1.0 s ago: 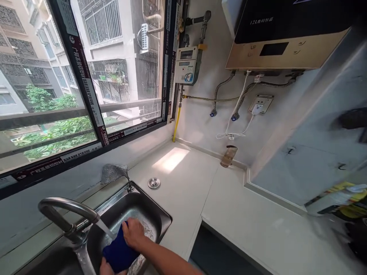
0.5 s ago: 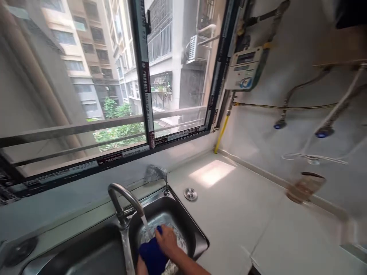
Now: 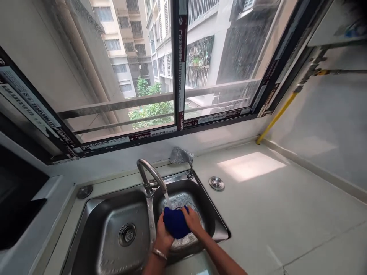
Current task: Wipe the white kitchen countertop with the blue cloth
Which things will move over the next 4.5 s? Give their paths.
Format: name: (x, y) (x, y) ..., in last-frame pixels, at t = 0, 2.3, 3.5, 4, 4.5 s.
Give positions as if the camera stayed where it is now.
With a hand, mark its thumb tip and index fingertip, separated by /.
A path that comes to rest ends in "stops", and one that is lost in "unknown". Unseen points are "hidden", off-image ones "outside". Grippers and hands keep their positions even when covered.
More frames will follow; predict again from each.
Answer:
blue cloth: (176, 222) (164, 227) (175, 229) (179, 229) (181, 227)
right hand: (181, 210)/(180, 215) (163, 229)/(164, 229) (172, 214)/(174, 218) (179, 211)/(179, 215) (181, 211)/(182, 213)

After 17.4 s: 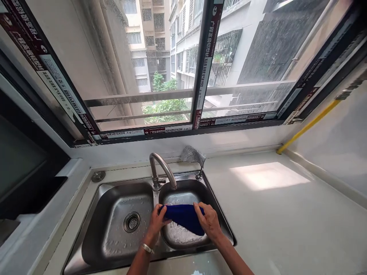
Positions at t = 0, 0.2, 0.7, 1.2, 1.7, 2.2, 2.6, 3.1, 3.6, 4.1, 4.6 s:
blue cloth: (183, 217) (173, 205) (172, 223) (178, 230) (186, 228) (188, 223) (196, 231) (293, 219) (257, 236) (255, 222) (289, 255)
left hand: (167, 206)/(163, 207) (156, 204)/(160, 202) (155, 209)/(169, 201) (165, 211)/(174, 212) (170, 213)/(166, 225) (167, 208)/(162, 197) (172, 214)/(176, 213) (238, 199)/(243, 196) (226, 235)/(231, 238) (201, 239)/(203, 226) (189, 260)/(190, 246)
right hand: (195, 203)/(196, 213) (191, 212)/(190, 220) (191, 231)/(188, 236) (189, 236)/(191, 250) (206, 218)/(210, 227) (210, 212)/(216, 198) (222, 226)/(214, 219) (344, 244)/(339, 230) outside (269, 232)/(275, 222) (265, 246)/(265, 232)

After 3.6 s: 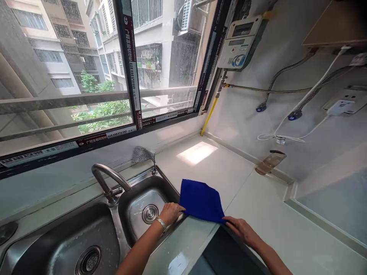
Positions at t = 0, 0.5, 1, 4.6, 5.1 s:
blue cloth: (201, 201) (199, 192) (219, 202) hidden hidden
left hand: (184, 213)/(187, 213) (167, 229)/(167, 217) (162, 257)/(160, 243) (154, 216)/(149, 216) (155, 215)/(150, 215)
right hand: (226, 224)/(221, 221) (207, 194)/(209, 185) (208, 205)/(206, 195) unknown

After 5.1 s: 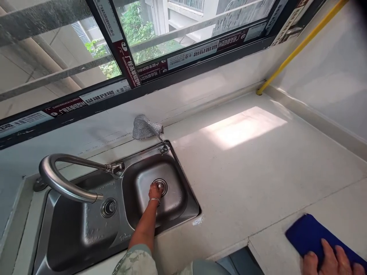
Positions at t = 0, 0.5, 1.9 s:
blue cloth: hidden outside (315, 144)
left hand: (162, 187)/(158, 185) (169, 173)/(169, 171) (196, 159)/(191, 148)

